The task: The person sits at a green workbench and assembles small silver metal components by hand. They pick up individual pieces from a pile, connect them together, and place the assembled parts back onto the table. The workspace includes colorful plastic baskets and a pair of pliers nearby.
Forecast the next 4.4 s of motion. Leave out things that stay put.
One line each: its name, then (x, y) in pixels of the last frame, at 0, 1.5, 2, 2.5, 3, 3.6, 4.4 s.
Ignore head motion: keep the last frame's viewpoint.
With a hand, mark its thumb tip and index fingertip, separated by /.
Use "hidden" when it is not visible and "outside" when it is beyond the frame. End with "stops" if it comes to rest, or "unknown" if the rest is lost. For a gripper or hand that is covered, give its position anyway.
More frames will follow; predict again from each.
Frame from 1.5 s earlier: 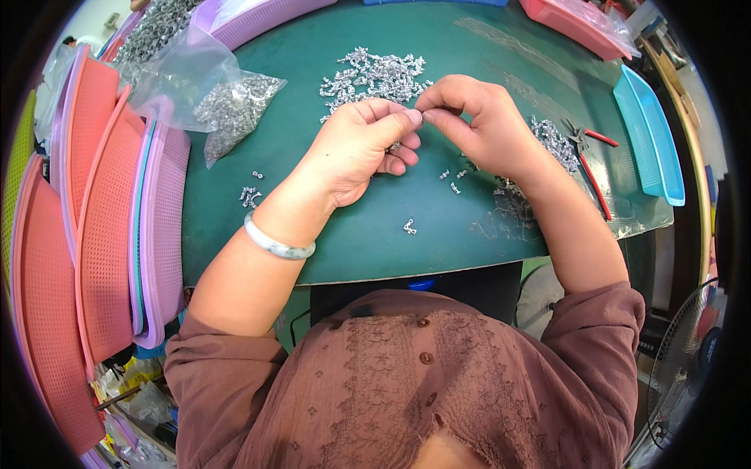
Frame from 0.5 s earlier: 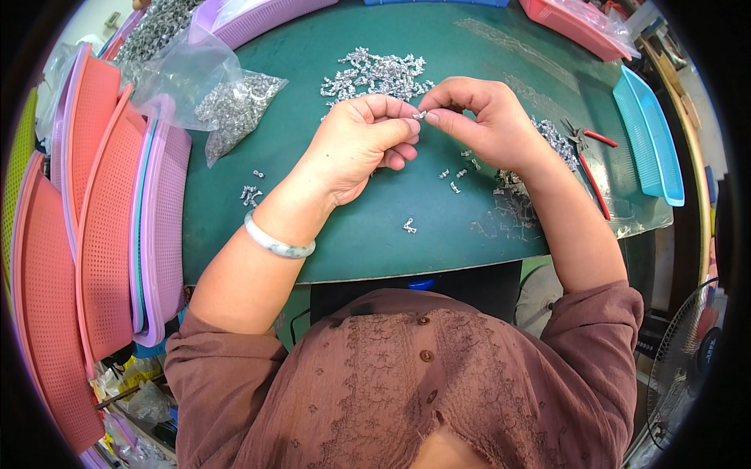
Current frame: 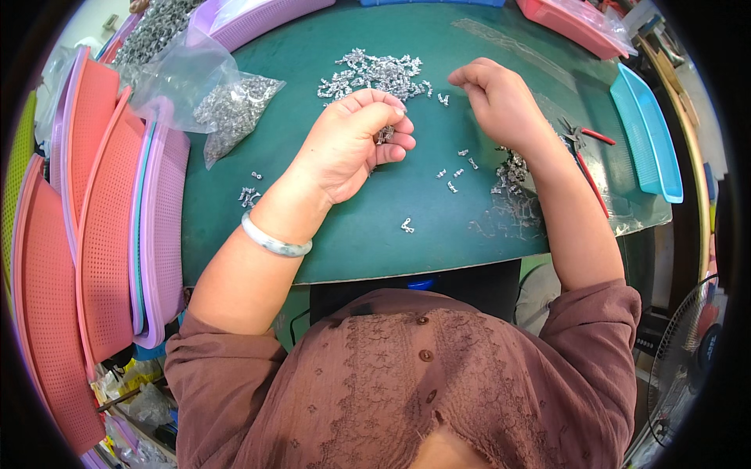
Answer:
small silver metal piece: (444, 100) (417, 116) (419, 115) (417, 116) (416, 114) (411, 108) (282, 200)
left hand: (397, 110)/(404, 108) (408, 120)/(411, 126) (413, 118)/(415, 120) (415, 126)/(414, 119) (410, 118)/(412, 121) (403, 111)/(412, 123) (274, 209)/(268, 213)
right hand: (469, 84)/(454, 78) (429, 117)/(424, 107) (431, 118)/(429, 107) (434, 117)/(427, 107) (447, 127)/(439, 116) (441, 123)/(440, 119) (448, 121)/(448, 116)

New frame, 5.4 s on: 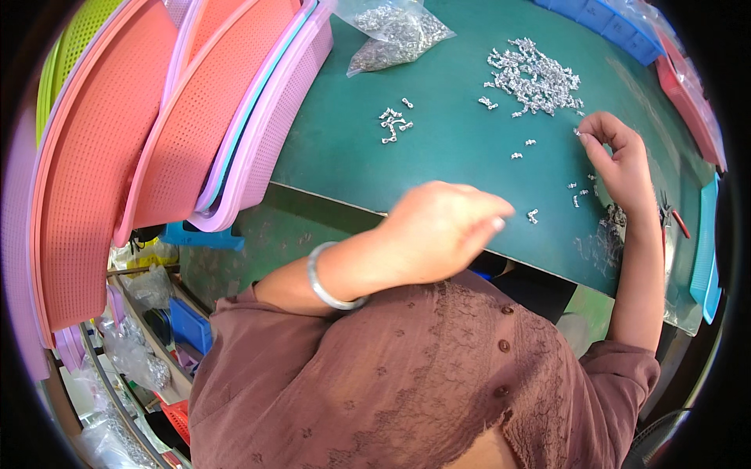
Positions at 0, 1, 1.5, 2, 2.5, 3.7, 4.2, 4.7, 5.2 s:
handful of silver metal parts: hidden hidden hidden hidden (516, 75) (513, 126) (516, 115) (519, 103) (517, 119)
small silver metal piece: (530, 142) (530, 142) (530, 142) (530, 142) (530, 142) (554, 122) (557, 123) hidden hidden
small silver metal piece: (516, 156) (516, 156) (516, 156) (516, 156) (516, 156) (516, 156) (516, 156) (516, 156) (562, 120)
left hand: (495, 222)/(506, 209) (571, 118)/(570, 131) (564, 116)/(564, 130) (565, 119)/(566, 123) (519, 57)/(531, 63) (546, 114)/(544, 126) (551, 123)/(544, 127) (533, 86)/(538, 91) (543, 102)/(545, 114)
right hand: (588, 139)/(588, 135) (584, 131)/(585, 103) (577, 130)/(571, 129) (580, 130)/(577, 122) (543, 150)/(536, 137) (563, 132)/(569, 125) (564, 134)/(569, 123) (527, 163)/(526, 150) (567, 132)/(570, 122)

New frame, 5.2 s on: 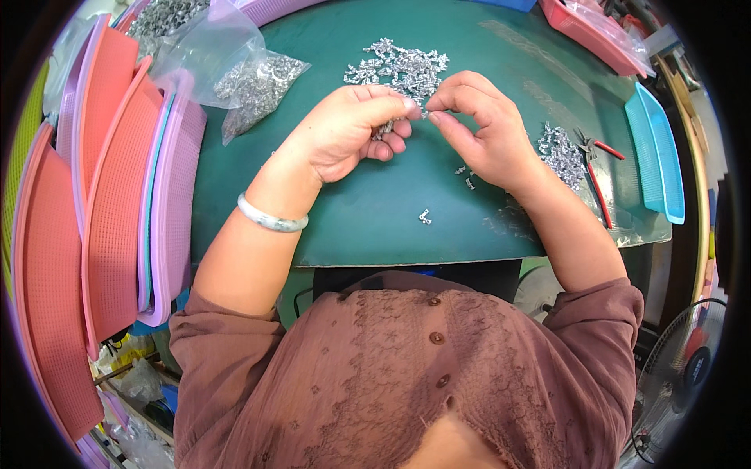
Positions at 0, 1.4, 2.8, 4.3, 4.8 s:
handful of silver metal parts: (383, 129) (376, 106) hidden hidden hidden
left hand: (405, 102)/(411, 112) (383, 85)/(391, 84) (208, 2)/(207, 5) (409, 143)/(409, 136) (416, 128)/(412, 130)
right hand: (439, 120)/(438, 110) (451, 86)/(438, 77) (445, 107)/(433, 96) (451, 139)/(444, 132) (439, 135)/(439, 127)

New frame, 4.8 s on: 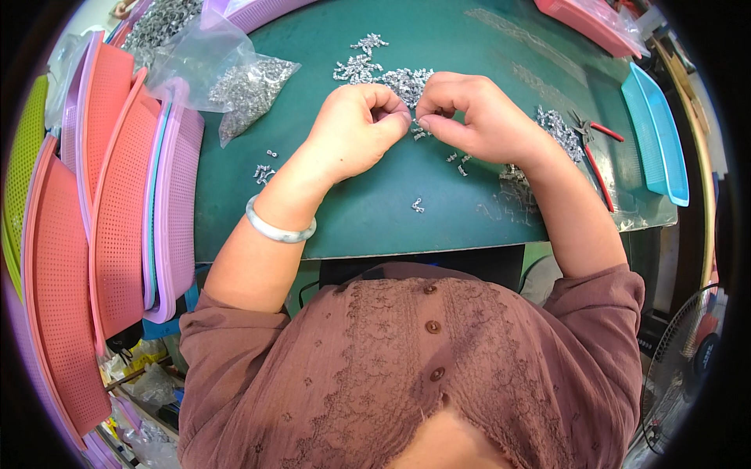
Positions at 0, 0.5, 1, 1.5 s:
small silver metal piece: (414, 121) (416, 105) stops
left hand: (406, 119)/(402, 122) (404, 107)/(407, 106) (409, 109)/(411, 106) (411, 99)/(414, 108)
right hand: (428, 124)/(428, 117) (429, 108)/(432, 109) (432, 105)/(433, 111) (428, 102)/(424, 101)

